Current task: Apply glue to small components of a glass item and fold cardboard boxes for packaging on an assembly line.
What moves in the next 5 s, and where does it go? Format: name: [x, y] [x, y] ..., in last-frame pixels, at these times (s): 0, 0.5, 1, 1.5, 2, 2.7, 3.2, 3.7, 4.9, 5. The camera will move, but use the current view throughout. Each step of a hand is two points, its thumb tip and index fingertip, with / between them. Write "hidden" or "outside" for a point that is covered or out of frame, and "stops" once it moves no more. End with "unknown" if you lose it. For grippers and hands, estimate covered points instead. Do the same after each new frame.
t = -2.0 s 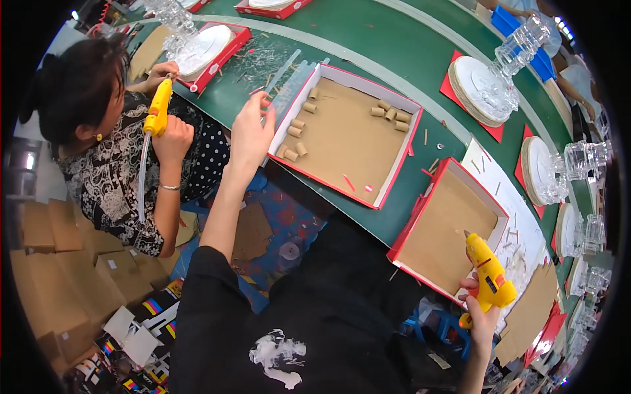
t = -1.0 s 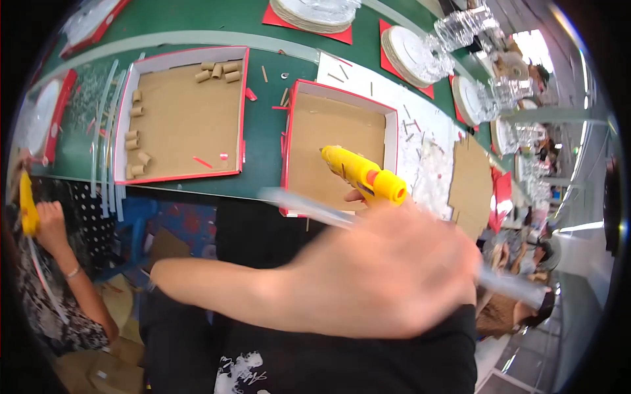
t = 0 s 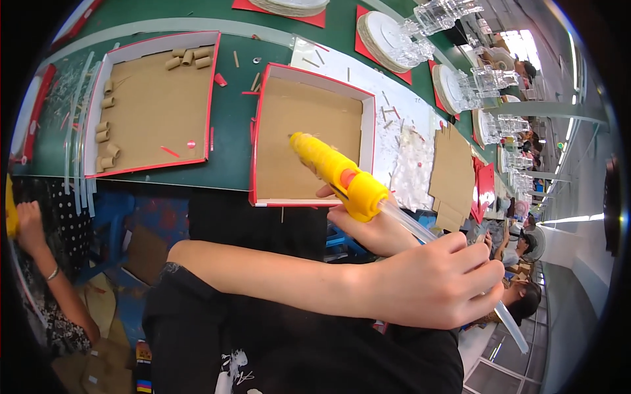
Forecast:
yellow hot glue gun: [341, 177] [352, 167] [361, 156] [354, 164] [360, 203] [338, 199] [358, 205] [390, 209] [422, 170] [419, 164]
translucent glue stick: [457, 264] [432, 283] [429, 284] [407, 298] [468, 225] [449, 206] [474, 229] [486, 233] [477, 215] [468, 210]
left hand: [468, 295]/[490, 281] [439, 324]/[455, 308] [430, 337]/[448, 314] [405, 331]/[417, 319] [238, 153]/[240, 132] [250, 148]/[256, 126] [259, 149]/[252, 126] [256, 148]/[251, 125] [258, 159]/[261, 140] [257, 160]/[260, 141]
right hand: [332, 218]/[326, 183] [335, 206]/[338, 167] [345, 192]/[350, 150] [342, 203]/[346, 169] [356, 234]/[348, 213] [335, 231]/[329, 205] [355, 242]/[342, 215] [382, 236]/[379, 224] [419, 184]/[413, 177] [418, 175]/[411, 171]

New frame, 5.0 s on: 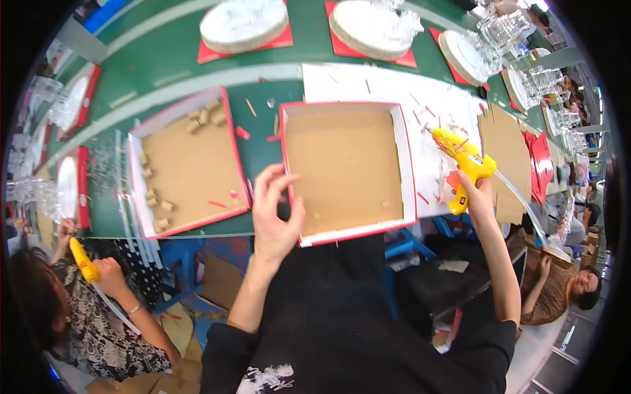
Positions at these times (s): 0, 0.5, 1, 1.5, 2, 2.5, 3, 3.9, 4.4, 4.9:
yellow hot glue gun: [465, 160] [455, 151] [462, 154] [462, 155] [457, 148] [462, 153] [461, 152] [458, 152] [457, 151] [440, 172]
translucent glue stick: [523, 203] [491, 185] [492, 189] [493, 192] [490, 184] [492, 189] [492, 188] [493, 188] [493, 191] hidden
red cardboard box tray: [347, 170] [350, 152] [381, 154] [381, 154] [381, 154] [381, 154] [381, 154] [381, 154] [381, 154] [337, 171]
clear glass ornament on round base: [375, 24] [375, 24] [375, 24] outside [354, 92] [343, 116] [350, 111] [340, 90] [378, 141] [363, 151]
left hand: [297, 199]/[295, 181] [292, 169]/[291, 139] outside outside outside [281, 71]/[280, 62] [312, 86]/[300, 71] [318, 66]/[296, 75] [369, 123]/[355, 105] [306, 113]/[295, 98]
right hand: [466, 174]/[460, 168] [460, 172]/[456, 176] [456, 176]/[454, 178] [453, 177]/[451, 179] [453, 171]/[450, 170] [456, 177]/[454, 177] [457, 177]/[454, 177] [459, 177]/[455, 177] [458, 175]/[455, 176] [458, 154]/[452, 153]

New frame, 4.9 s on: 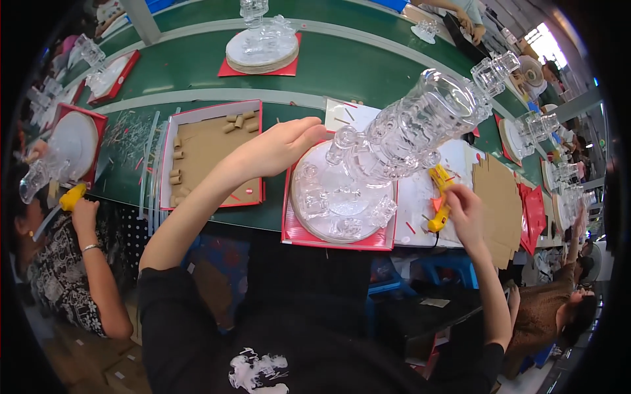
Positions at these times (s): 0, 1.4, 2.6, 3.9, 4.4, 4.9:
red cardboard box tray: [341, 191] [323, 190] [337, 190] [310, 268] [331, 173] [341, 158]
clear glass ornament on round base: [365, 169] [365, 169] [365, 169] [373, 267] [375, 155] [360, 125]
left hand: [326, 135]/[319, 125] [301, 199]/[283, 199] [310, 266]/[311, 242] [286, 240]/[339, 243] [237, 235]/[247, 212] [219, 141]/[221, 122]
right hand: [449, 193]/[444, 192] [427, 206]/[421, 193] [440, 189]/[455, 154] [505, 279]/[530, 176] [426, 130]/[448, 68] [463, 195]/[466, 195]

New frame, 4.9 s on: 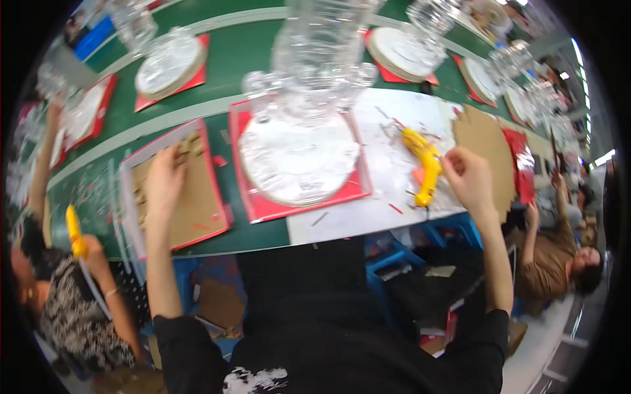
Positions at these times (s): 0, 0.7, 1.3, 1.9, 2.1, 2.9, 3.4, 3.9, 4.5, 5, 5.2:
yellow hot glue gun: [425, 161] [431, 158] [483, 182] [399, 240] [394, 242] [394, 244] [398, 241] stops
translucent glue stick: hidden [478, 202] [486, 204] [502, 208] stops
small brown cardboard tube: [181, 158] [261, 224] [266, 230] [278, 238] [278, 240] [281, 247] stops
left hand: [179, 168]/[175, 148] [267, 236]/[261, 217] [269, 238]/[264, 216] [265, 245]/[279, 225] [261, 245]/[282, 228] unknown
right hand: [444, 161]/[448, 159] [429, 182]/[438, 182] [484, 220]/[463, 175] [407, 273]/[382, 229] [402, 273]/[380, 225] [402, 275]/[382, 220] [404, 274]/[384, 222] [402, 272]/[383, 228] [404, 269]/[385, 227] [405, 270]/[385, 228] [407, 273]/[386, 224]

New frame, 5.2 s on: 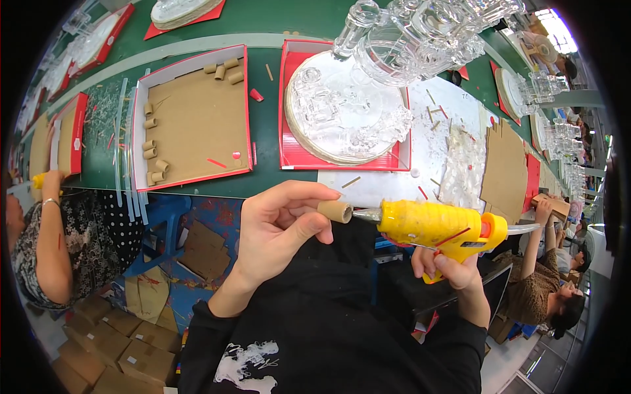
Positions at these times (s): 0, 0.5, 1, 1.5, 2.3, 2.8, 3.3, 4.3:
yellow hot glue gun: [443, 228] [442, 233] [463, 207] [454, 158] stops
translucent glue stick: [524, 229] [524, 230] [531, 235] [488, 200] [487, 195] stops
small brown cardboard tube: [335, 211] [336, 210] [324, 203] [322, 213] [403, 215] [422, 195] [422, 167] [412, 171]
small white and red disc: [415, 173] [415, 173] hidden hidden hidden hidden [413, 168] [402, 164]
left hand: [324, 221]/[330, 193] [327, 220]/[330, 192] [317, 213]/[324, 191] [323, 212]/[328, 196] [406, 223]/[402, 200] [388, 175]/[402, 161] [395, 167]/[406, 161] [389, 174]/[395, 157]
right hand: [435, 262]/[430, 208] [434, 264]/[432, 206] [455, 237]/[447, 199] [460, 164]/[445, 170] [416, 216]/[410, 215] [434, 196]/[426, 190] [432, 170]/[426, 165] [417, 175]/[413, 166]

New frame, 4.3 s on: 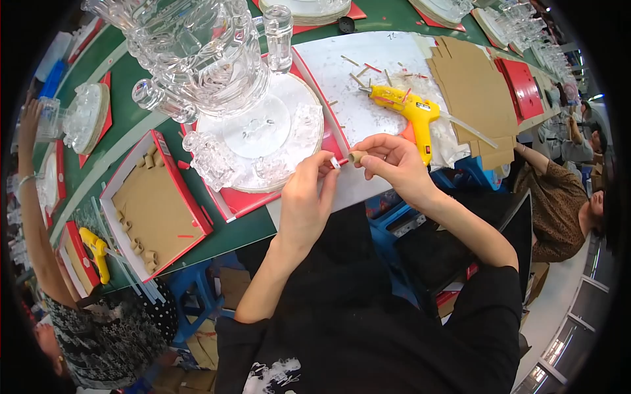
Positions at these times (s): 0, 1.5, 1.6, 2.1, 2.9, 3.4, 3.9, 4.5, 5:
yellow hot glue gun: [409, 109] [409, 109] [409, 109] [409, 111] [459, 108] [428, 130] [418, 149] stops
translucent glue stick: [469, 128] [469, 128] [469, 128] [470, 132] [532, 111] [511, 133] [497, 132] stops
small brown cardboard tube: [358, 158] [343, 163] [344, 162] [343, 161] [339, 155] [328, 154] stops
small white and red disc: [334, 163] [332, 166] [333, 165] [332, 164] [329, 160] [318, 158] stops
left hand: [334, 173]/[330, 154] [331, 173]/[329, 157] [331, 172]/[330, 157] [329, 172]/[329, 156] [326, 168]/[324, 151] [315, 165]/[313, 151] [315, 165]/[311, 150] [320, 165]/[316, 150] [320, 166]/[317, 150]
right hand: [364, 160]/[357, 151] [351, 168]/[344, 155] [351, 167]/[345, 157] [420, 136]/[433, 134] [463, 142]/[448, 112] [444, 171]/[423, 147] [426, 175]/[412, 162] [420, 174]/[416, 171] [418, 173]/[415, 170]

